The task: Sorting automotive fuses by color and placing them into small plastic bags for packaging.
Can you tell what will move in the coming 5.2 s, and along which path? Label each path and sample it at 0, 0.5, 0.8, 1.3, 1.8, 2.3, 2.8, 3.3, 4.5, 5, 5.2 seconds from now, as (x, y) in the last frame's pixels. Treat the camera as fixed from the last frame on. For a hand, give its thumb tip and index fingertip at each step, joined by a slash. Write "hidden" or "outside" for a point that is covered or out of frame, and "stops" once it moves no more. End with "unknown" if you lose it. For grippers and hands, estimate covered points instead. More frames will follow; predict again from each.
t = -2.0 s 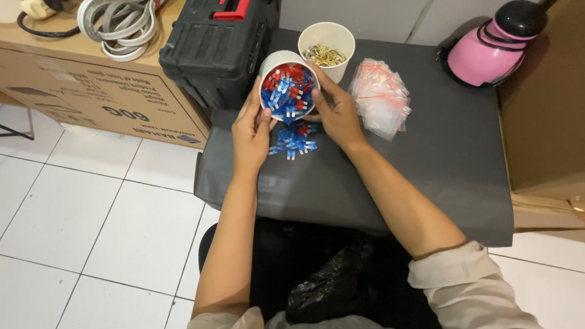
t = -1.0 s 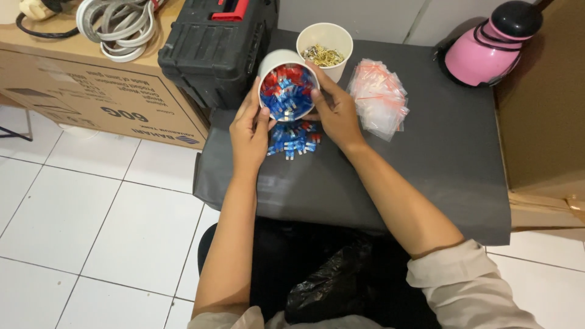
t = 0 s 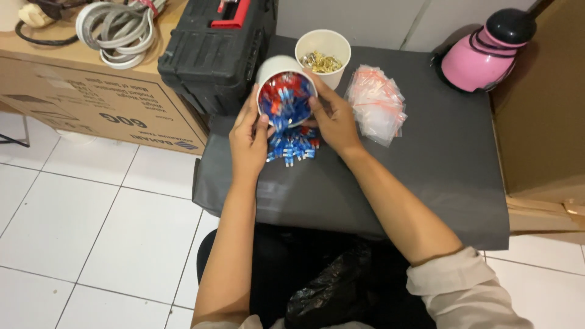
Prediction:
left hand: (264, 113)/(256, 86) (264, 115)/(256, 88) (265, 116)/(257, 88) (261, 115)/(256, 89) (262, 115)/(257, 88) (262, 115)/(257, 90) (267, 117)/(247, 86) (269, 127)/(250, 90) (282, 115)/(248, 91) (292, 159)/(246, 138) (296, 170)/(256, 145)
right hand: (311, 94)/(311, 67) (310, 96)/(308, 70) (311, 95)/(310, 69) (311, 98)/(309, 73) (310, 98)/(307, 72) (310, 97)/(308, 72) (309, 95)/(309, 66) (311, 92)/(312, 69) (306, 90)/(307, 72) (315, 137)/(318, 108) (313, 168)/(315, 130)

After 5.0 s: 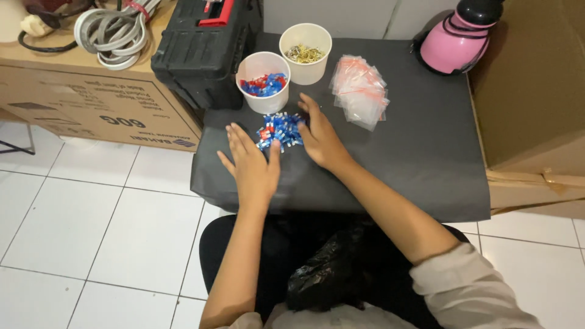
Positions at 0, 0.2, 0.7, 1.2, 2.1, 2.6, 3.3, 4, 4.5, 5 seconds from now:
blue blade fuse: hidden hidden (297, 139) (294, 143) (334, 143) (384, 147) (388, 137) stops
blue blade fuse: hidden hidden hidden (281, 142) (313, 145) (368, 137) (374, 138) (379, 137) stops
blue blade fuse: hidden hidden hidden hidden hidden hidden hidden (306, 144) (316, 149) (348, 158)
blue blade fuse: hidden hidden hidden hidden hidden hidden hidden (289, 148) (309, 156) (333, 156)
left hand: (279, 144)/(235, 127) (284, 155)/(245, 133) (286, 158)/(277, 138) (288, 160)/(281, 145) (324, 168)/(316, 147) (374, 164)/(369, 140) (373, 167)/(373, 137) (293, 162)/(287, 151) (315, 161)/(309, 156) (332, 165)/(332, 163)
right hand: (300, 123)/(301, 95) (300, 152)/(300, 116) (308, 144)/(304, 117) (304, 162)/(295, 147) (330, 168)/(332, 146) (385, 153)/(389, 148) (393, 138)/(391, 118) (311, 151)/(308, 145) (321, 153)/(324, 145) (347, 160)/(351, 153)

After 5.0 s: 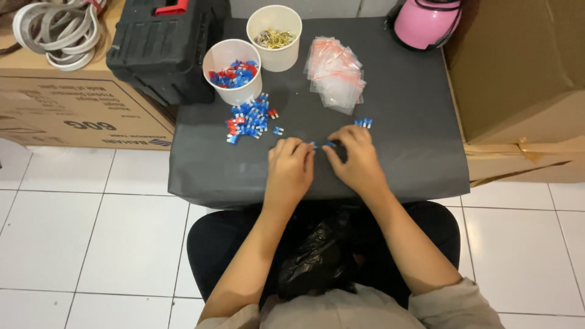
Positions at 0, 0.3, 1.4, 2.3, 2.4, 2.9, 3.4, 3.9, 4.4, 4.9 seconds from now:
blue blade fuse: (329, 144) (371, 136) (368, 127) stops
blue blade fuse: (313, 144) (350, 134) (358, 127) stops
blue blade fuse: (278, 131) (278, 131) (278, 131) (265, 139) (278, 143) (353, 142) (360, 134) stops
blue blade fuse: hidden hidden hidden hidden (291, 138) (368, 140) (370, 135) stops
blue blade fuse: hidden hidden hidden hidden hidden hidden hidden hidden (265, 127) (290, 136)
left hand: (313, 154)/(312, 151) (352, 142)/(343, 141) (340, 140)/(338, 123) (270, 154)/(268, 144) (282, 158)/(281, 146) (350, 151)/(355, 147) (352, 142)/(349, 123) (313, 143)/(296, 117) (262, 151)/(256, 140) (269, 156)/(272, 151)
right hand: (327, 147)/(330, 139) (365, 137)/(378, 134) (373, 128)/(372, 110) (292, 149)/(283, 138) (298, 153)/(290, 141) (371, 147)/(369, 142) (385, 131)/(382, 114) (331, 138)/(322, 120) (276, 148)/(268, 127) (289, 140)/(291, 136)

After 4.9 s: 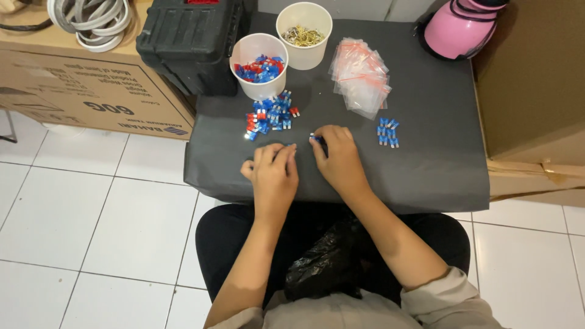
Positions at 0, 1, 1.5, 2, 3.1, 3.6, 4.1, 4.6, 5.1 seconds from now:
stack of small clear zip bags: (360, 76) (360, 76) (360, 76) (360, 76) (360, 76) (360, 76) (360, 76) (370, 73) (361, 63)
blue blade fuse: (314, 137) (380, 160) (406, 140) hidden hidden hidden hidden hidden hidden
blue blade fuse: (293, 146) (360, 157) (389, 140) hidden hidden hidden hidden hidden hidden
blue blade fuse: hidden (315, 135) (315, 135) (315, 135) (382, 134) hidden hidden hidden hidden
left hand: (292, 155)/(295, 150) (364, 176)/(362, 159) (388, 159)/(383, 133) (328, 154)/(313, 132) (386, 159)/(376, 140) (383, 145)/(378, 118) (366, 119)/(370, 95) (351, 87)/(352, 69) (355, 77)/(358, 66)
right hand: (312, 141)/(315, 137) (384, 168)/(378, 164) (414, 143)/(410, 136) (379, 144)/(376, 129) (420, 154)/(417, 152) (393, 146)/(402, 109) (368, 141)/(376, 115) (387, 109)/(405, 71) (374, 79)/(386, 49)

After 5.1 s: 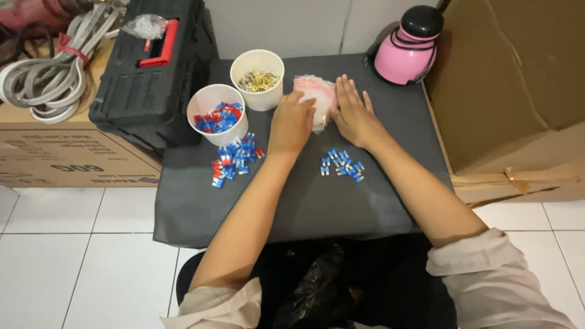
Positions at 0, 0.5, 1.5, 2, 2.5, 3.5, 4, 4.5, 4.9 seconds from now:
single small clear zip bag: (314, 99) (307, 85) (324, 87) (314, 106) (309, 106) (314, 105) (317, 110) (305, 104) (302, 106)
left hand: (314, 110)/(315, 100) (293, 87)/(299, 80) (323, 100)/(318, 98) (312, 103)/(309, 112) (311, 110)/(305, 123) (322, 109)/(313, 92) (328, 114)/(321, 100) (313, 115)/(309, 89) (308, 118)/(305, 94)
right hand: (332, 110)/(339, 81) (322, 85)/(319, 62) (315, 101)/(324, 94) (316, 105)/(320, 101) (321, 108)/(310, 107) (343, 94)/(328, 96) (342, 108)/(320, 117) (325, 154)/(320, 148) (323, 164)/(324, 157)

